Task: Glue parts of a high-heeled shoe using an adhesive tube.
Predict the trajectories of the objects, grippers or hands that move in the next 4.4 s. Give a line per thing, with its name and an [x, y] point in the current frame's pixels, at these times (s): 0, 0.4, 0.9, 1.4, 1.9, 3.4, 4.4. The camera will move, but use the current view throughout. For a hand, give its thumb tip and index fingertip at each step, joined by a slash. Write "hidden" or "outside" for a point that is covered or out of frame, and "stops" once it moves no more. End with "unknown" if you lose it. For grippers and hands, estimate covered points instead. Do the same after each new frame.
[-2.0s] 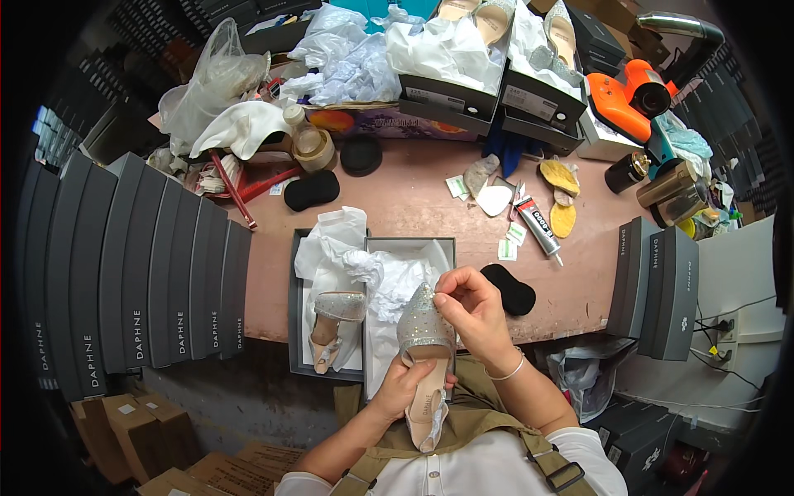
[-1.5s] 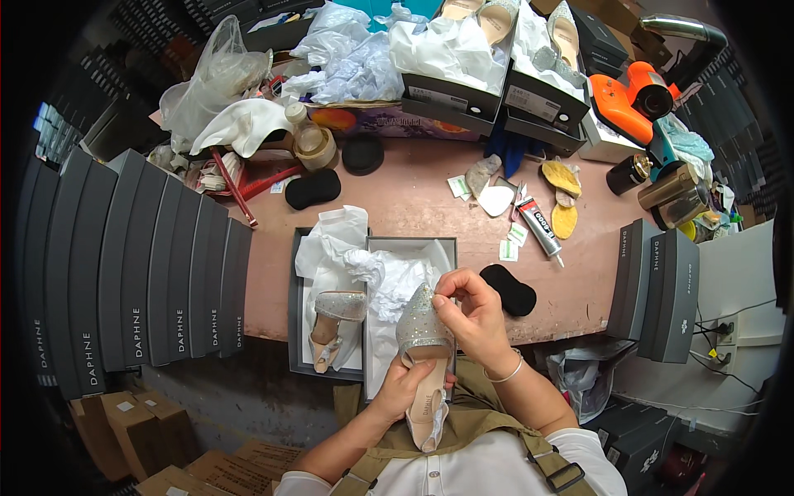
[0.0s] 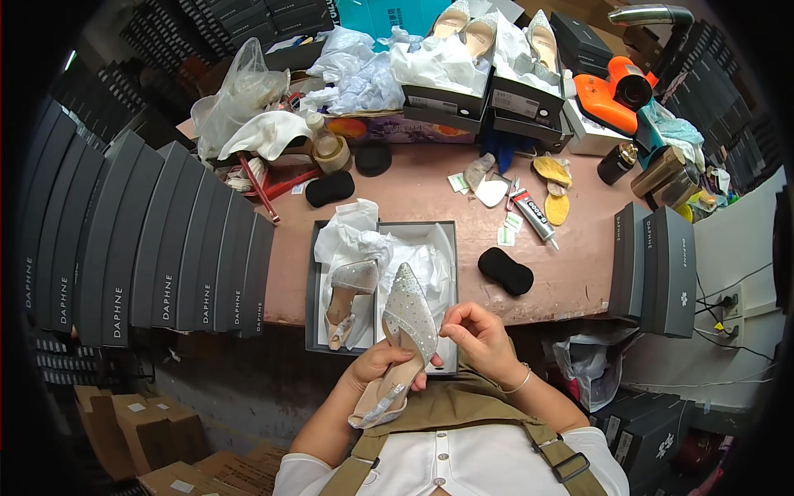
silver rhinestone high-heeled shoe: [403, 340] [404, 344] [418, 348] [418, 350] [424, 336] [421, 313] [425, 330]
E-6000 adhesive tube: [532, 216] [532, 216] [532, 216] [532, 216] [532, 216] [532, 216] [509, 299]
small white tube cap: [555, 246] [555, 246] [555, 246] [555, 246] [555, 246] [555, 246] [463, 346]
left hand: [409, 351]/[433, 344] [406, 355]/[432, 352] [425, 360]/[441, 354] [422, 359]/[433, 355] [429, 348]/[441, 347] [425, 316]/[436, 318] [449, 347]/[455, 337]
right hand: [447, 327]/[451, 328] [449, 323]/[448, 331] [432, 333]/[435, 288] [438, 332]/[438, 298] [446, 307]/[455, 272] [531, 173]/[542, 180] [503, 322]/[492, 295]

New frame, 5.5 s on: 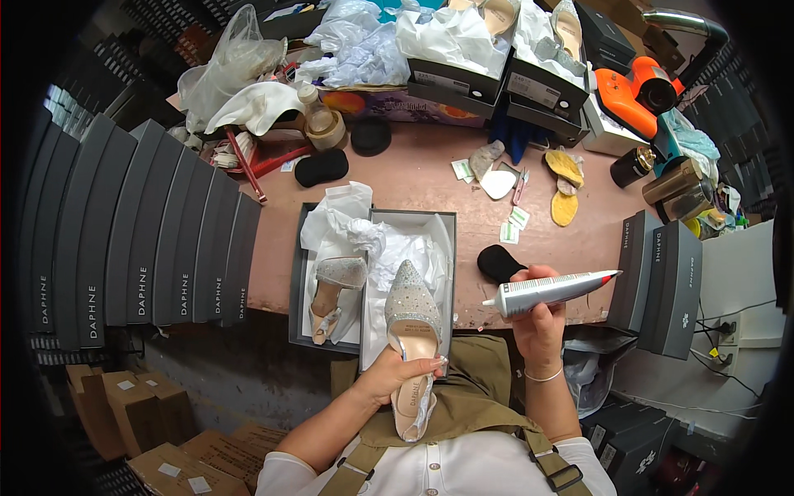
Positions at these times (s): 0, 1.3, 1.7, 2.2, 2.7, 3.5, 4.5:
E-6000 adhesive tube: [552, 290] [494, 299] [509, 285] [535, 266] [518, 282] [514, 297] [505, 298]
right hand: [538, 308]/[533, 266] [447, 308]/[469, 277] [473, 302]/[481, 267] [543, 273]/[516, 251] [486, 299]/[488, 265] [476, 317]/[484, 277] [463, 318]/[475, 277]

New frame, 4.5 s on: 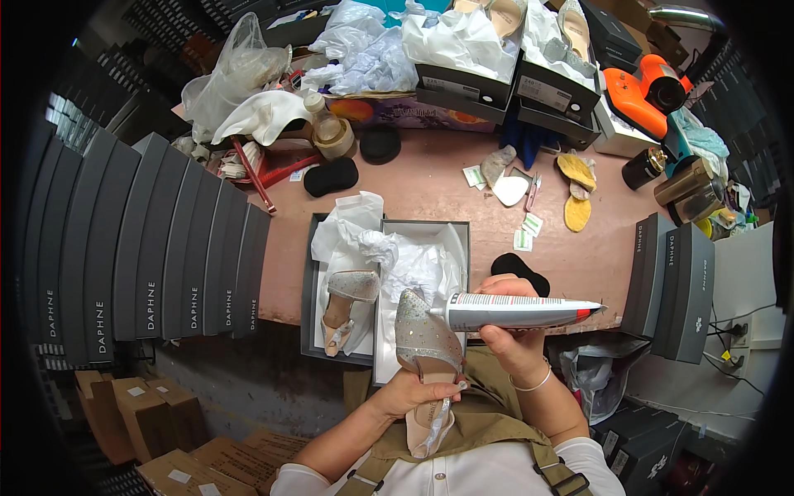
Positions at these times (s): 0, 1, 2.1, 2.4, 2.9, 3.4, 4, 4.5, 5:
silver rhinestone high-heeled shoe: hidden [416, 362] [415, 357] [416, 359] [415, 360] [417, 360] [418, 358] [420, 361] [431, 343]
E-6000 adhesive tube: [520, 311] [579, 294] [519, 327] [515, 330] [514, 333] [515, 333] [521, 327] [509, 335] [569, 224]
right hand: [477, 333]/[489, 291] [603, 286]/[563, 281] [520, 328]/[495, 323] [515, 330]/[492, 328] [513, 333]/[491, 330] [514, 332]/[494, 328] [502, 331]/[495, 334] [490, 344]/[485, 338] [557, 246]/[560, 237]

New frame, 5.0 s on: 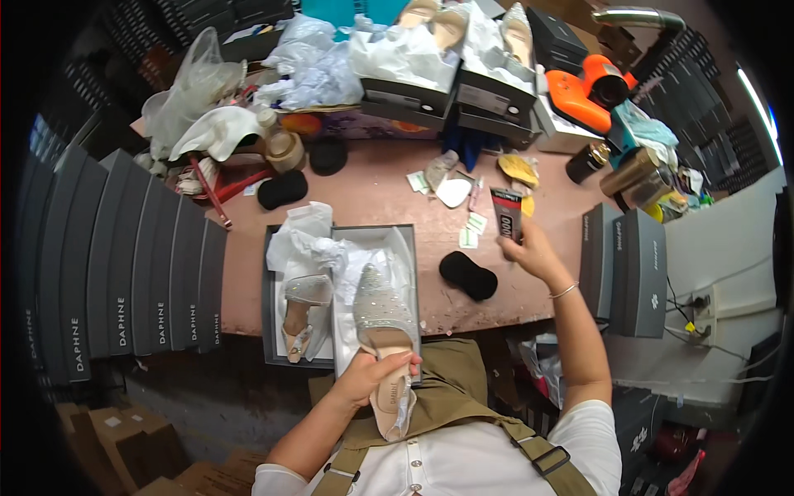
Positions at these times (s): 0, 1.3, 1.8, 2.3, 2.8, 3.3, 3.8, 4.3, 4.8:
silver rhinestone high-heeled shoe: [385, 341] [389, 326] [384, 326] [391, 326] [390, 327] [389, 330] [395, 339] [392, 337] [390, 333]
E-6000 adhesive tube: [507, 219] [474, 180] stops
left hand: [406, 357]/[412, 343] [408, 336]/[413, 332] [401, 334]/[405, 331] [405, 334]/[411, 334] [406, 336]/[411, 335] [406, 338]/[412, 338] [413, 346]/[419, 343] [412, 345]/[418, 342] [407, 341]/[413, 335]
right hand: [499, 241]/[502, 233] [470, 153]/[472, 154] [473, 153]/[477, 154] [409, 214]/[403, 206] [401, 216]/[390, 209] [434, 229]/[422, 218] [413, 286]/[403, 267] [406, 292]/[396, 269] [402, 293]/[393, 272]

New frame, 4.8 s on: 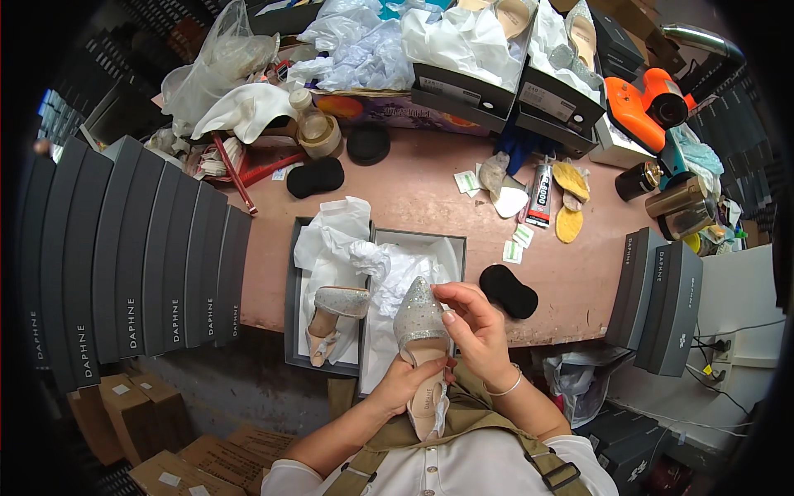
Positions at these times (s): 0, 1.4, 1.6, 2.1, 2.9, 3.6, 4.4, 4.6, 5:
right hand: [447, 315]/[440, 291] [436, 336]/[429, 308] [435, 335]/[428, 307] [434, 335]/[427, 308] [457, 317]/[450, 294] [519, 153]/[528, 153] [505, 170]/[506, 173] [459, 188]/[456, 184] [431, 196]/[425, 186]

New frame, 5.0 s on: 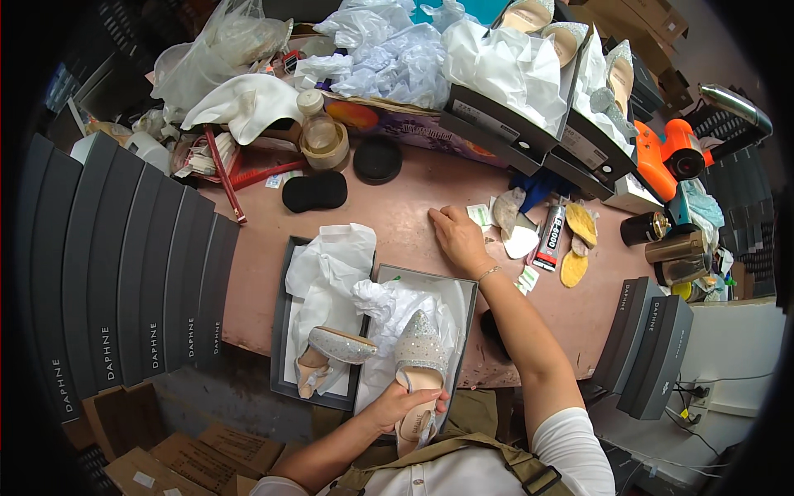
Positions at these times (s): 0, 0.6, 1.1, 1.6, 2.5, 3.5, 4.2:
right hand: [439, 225]/[434, 214] [451, 219]/[444, 209] [485, 263]/[466, 246] [487, 303]/[470, 288] [419, 235]/[415, 226] [451, 220]/[440, 210] [469, 348]/[451, 323]

